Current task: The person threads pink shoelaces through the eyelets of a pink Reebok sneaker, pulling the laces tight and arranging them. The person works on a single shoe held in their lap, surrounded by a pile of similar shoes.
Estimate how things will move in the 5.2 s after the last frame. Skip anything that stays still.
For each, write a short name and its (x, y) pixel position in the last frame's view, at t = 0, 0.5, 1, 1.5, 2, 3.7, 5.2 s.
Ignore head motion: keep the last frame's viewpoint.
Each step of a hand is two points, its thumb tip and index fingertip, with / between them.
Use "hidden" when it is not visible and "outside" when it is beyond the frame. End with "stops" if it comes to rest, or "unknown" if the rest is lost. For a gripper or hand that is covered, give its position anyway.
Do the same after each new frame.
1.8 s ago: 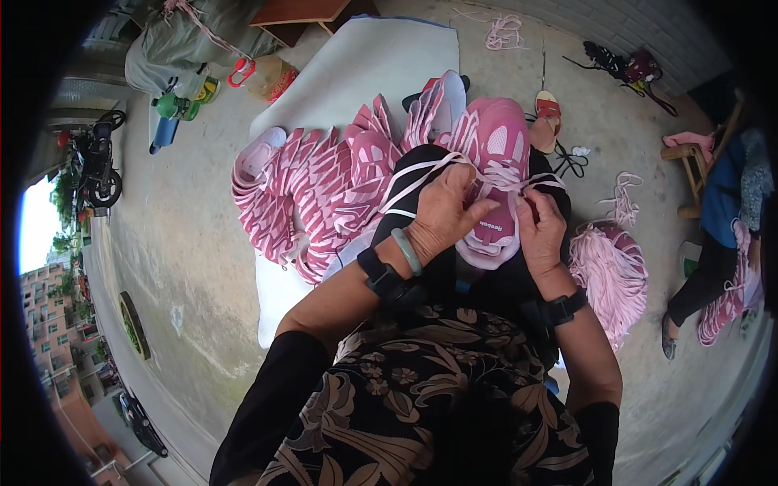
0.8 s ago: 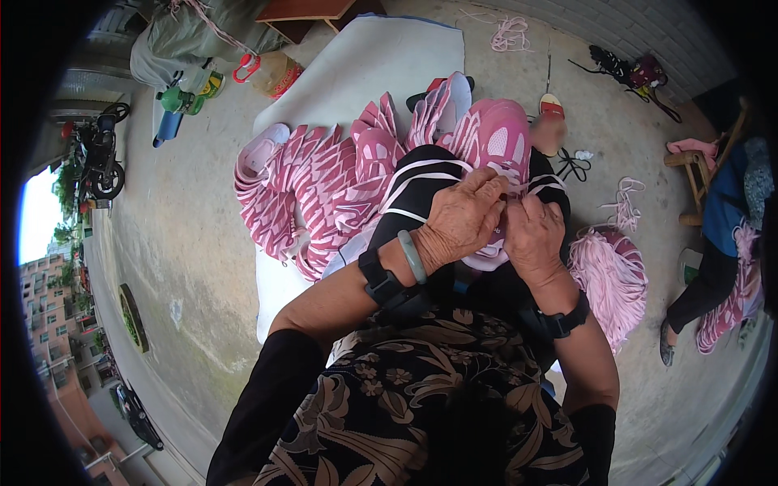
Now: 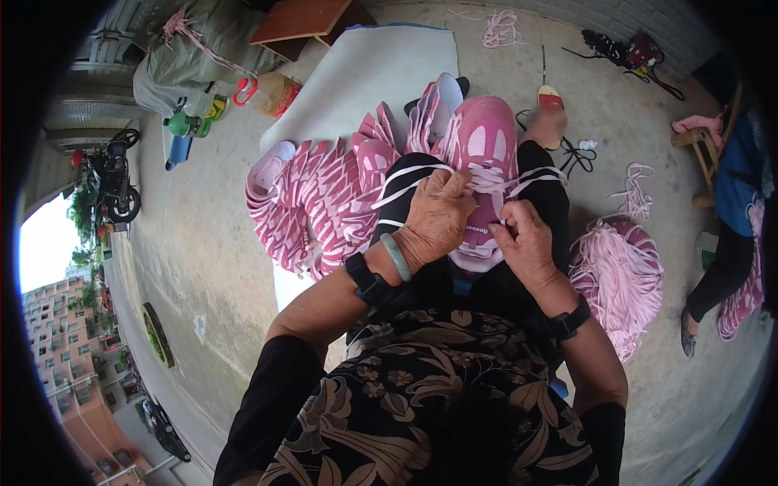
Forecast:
pink shoelace: (487, 180) (493, 182) (498, 184) (490, 182) (481, 178) (521, 184) (485, 178)
left hand: (465, 210)/(466, 205) (474, 208)/(474, 205) (478, 213)/(485, 200) (474, 212)/(473, 199) (429, 166)/(438, 151) (506, 208)/(508, 198) (466, 208)/(472, 195)
right hand: (495, 228)/(505, 214) (495, 227)/(503, 215) (501, 212)/(503, 202) (510, 212)/(515, 208) (501, 204)/(507, 202) (512, 218)/(512, 190) (490, 210)/(493, 203)

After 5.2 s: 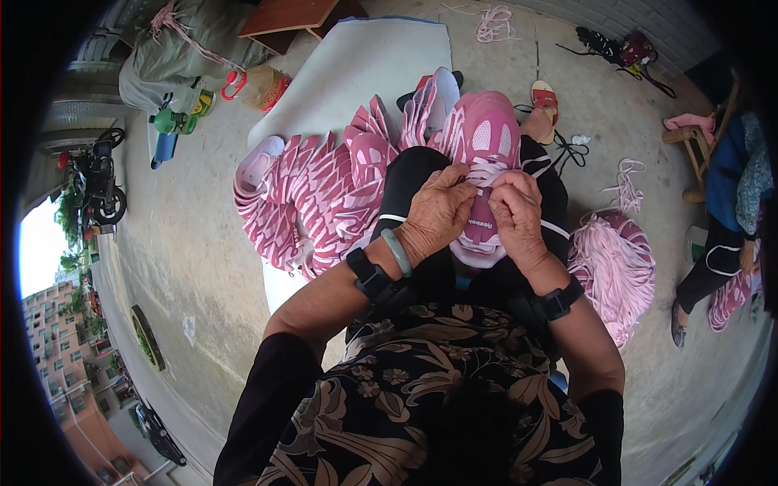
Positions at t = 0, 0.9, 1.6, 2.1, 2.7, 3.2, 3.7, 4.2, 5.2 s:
pink shoelace: (486, 174) (501, 184) (485, 185) (485, 186) (475, 184) (479, 183) (479, 184) (479, 183) (487, 184)
left hand: (467, 203)/(474, 190) (476, 208)/(477, 195) (269, 246)/(266, 241) (216, 244)/(212, 241) (317, 211)/(314, 196) (407, 201)/(418, 193) (234, 182)/(234, 179) (404, 205)/(403, 222) (442, 189)/(446, 193)
right hand: (492, 206)/(494, 198) (538, 186)/(538, 179) (519, 189)/(519, 176) (513, 200)/(512, 188) (516, 220)/(519, 218) (565, 216)/(563, 209) (706, 261)/(707, 251) (534, 234)/(530, 240) (515, 197)/(517, 194)

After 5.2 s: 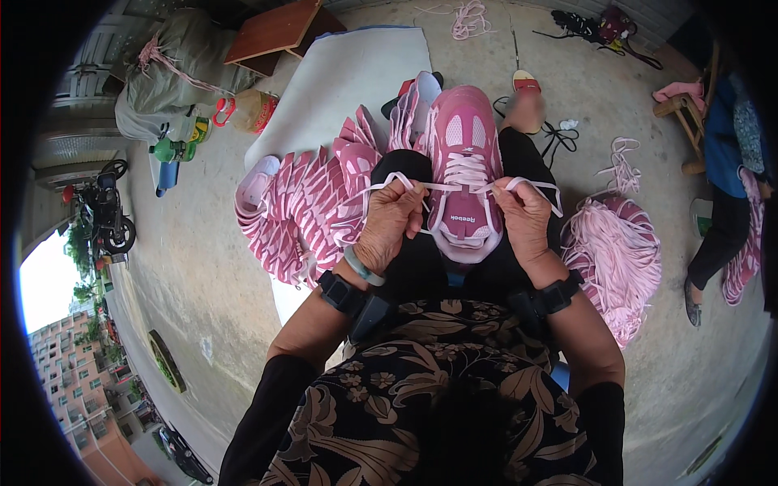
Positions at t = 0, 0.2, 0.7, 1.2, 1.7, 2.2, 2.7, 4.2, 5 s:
left hand: (421, 190)/(425, 194) (427, 198)/(431, 199) (440, 183)/(440, 190) (445, 175)/(441, 179) (454, 193)/(436, 197) (445, 214)/(444, 185) (448, 214)/(445, 186) (424, 189)/(427, 183) (452, 176)/(441, 176)
right hand: (496, 190)/(498, 186) (493, 191)/(501, 192) (469, 212)/(461, 190) (466, 208)/(465, 181) (467, 203)/(463, 177) (460, 197)/(462, 188) (547, 235)/(552, 236) (494, 228)/(505, 225) (557, 271)/(564, 254)

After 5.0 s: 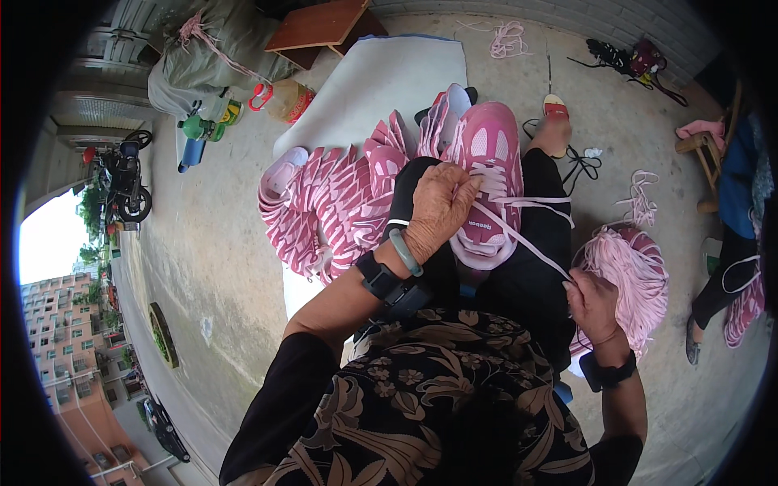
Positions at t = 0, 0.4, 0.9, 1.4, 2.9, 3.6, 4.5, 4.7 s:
left hand: (480, 185)/(469, 184) (491, 206)/(494, 196) (491, 207)/(493, 192) (383, 220)/(383, 217) (448, 220)/(441, 213) (447, 248)/(436, 259) (273, 186)/(270, 180) (347, 179)/(354, 217)
right hand: (568, 288)/(576, 272) (494, 233)/(514, 194) (509, 221)/(507, 196) (519, 219)/(531, 207) (509, 210)/(514, 205) (517, 205)/(522, 209) (695, 234)/(692, 239) (589, 233)/(583, 241)

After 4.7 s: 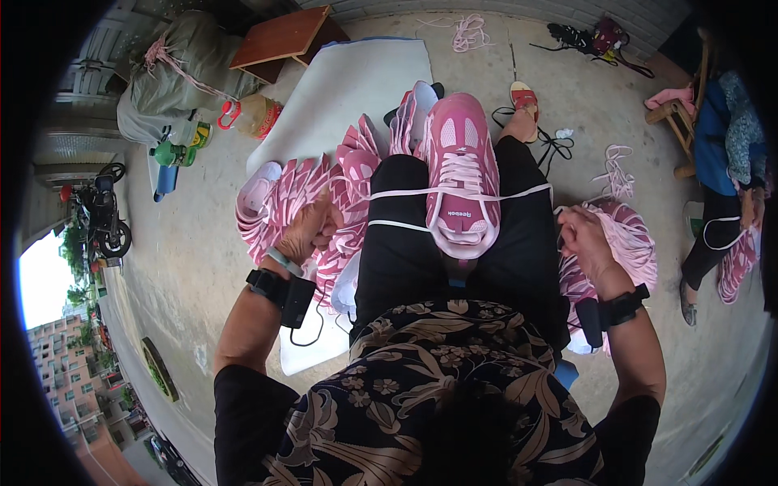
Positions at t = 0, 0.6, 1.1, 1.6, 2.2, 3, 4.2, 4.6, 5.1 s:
left hand: (323, 186)/(335, 224) (419, 146)/(430, 171) (390, 169)/(419, 186) (408, 163)/(438, 192) (442, 205)/(443, 214) (447, 190)/(443, 188) (451, 195)/(447, 204) (449, 188)/(447, 198) (402, 176)/(415, 184)
right hand: (571, 211)/(567, 219) (494, 189)/(494, 188) (491, 194)/(497, 193) (458, 218)/(462, 213) (451, 226)/(451, 225) (469, 214)/(462, 207) (462, 212)/(455, 199) (458, 199)/(451, 197) (586, 260)/(582, 254)

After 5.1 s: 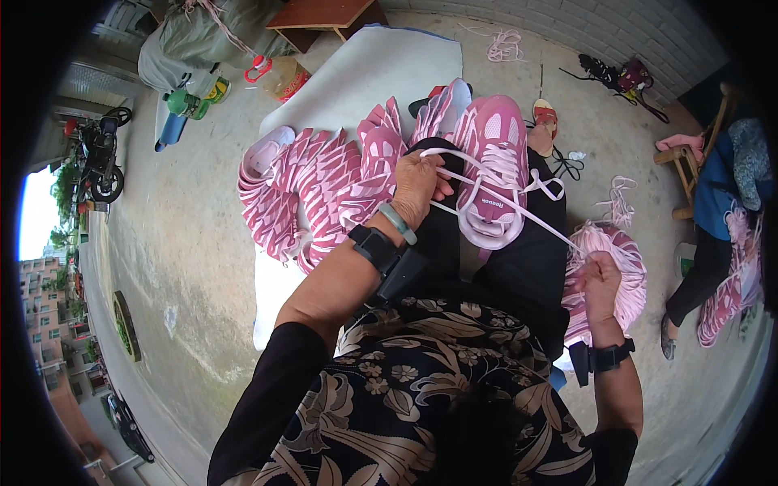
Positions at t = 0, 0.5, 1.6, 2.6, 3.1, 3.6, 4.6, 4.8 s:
pink shoelace: (496, 177) (494, 177) (495, 174) (514, 178) (486, 182) (498, 181) (492, 180) (492, 177)
left hand: (435, 154)/(444, 164) (452, 179)/(462, 159) (467, 191)/(469, 172) (500, 201)/(503, 191) (314, 215)/(313, 210) (294, 176)/(303, 177) (331, 191)/(329, 187) (337, 152)/(331, 171)
right hand: (589, 268)/(588, 261) (563, 246)/(568, 233) (530, 241)/(539, 233) (506, 216)/(523, 186) (520, 239)/(523, 234) (599, 258)/(599, 260) (547, 230)/(543, 238) (530, 201)/(526, 203)

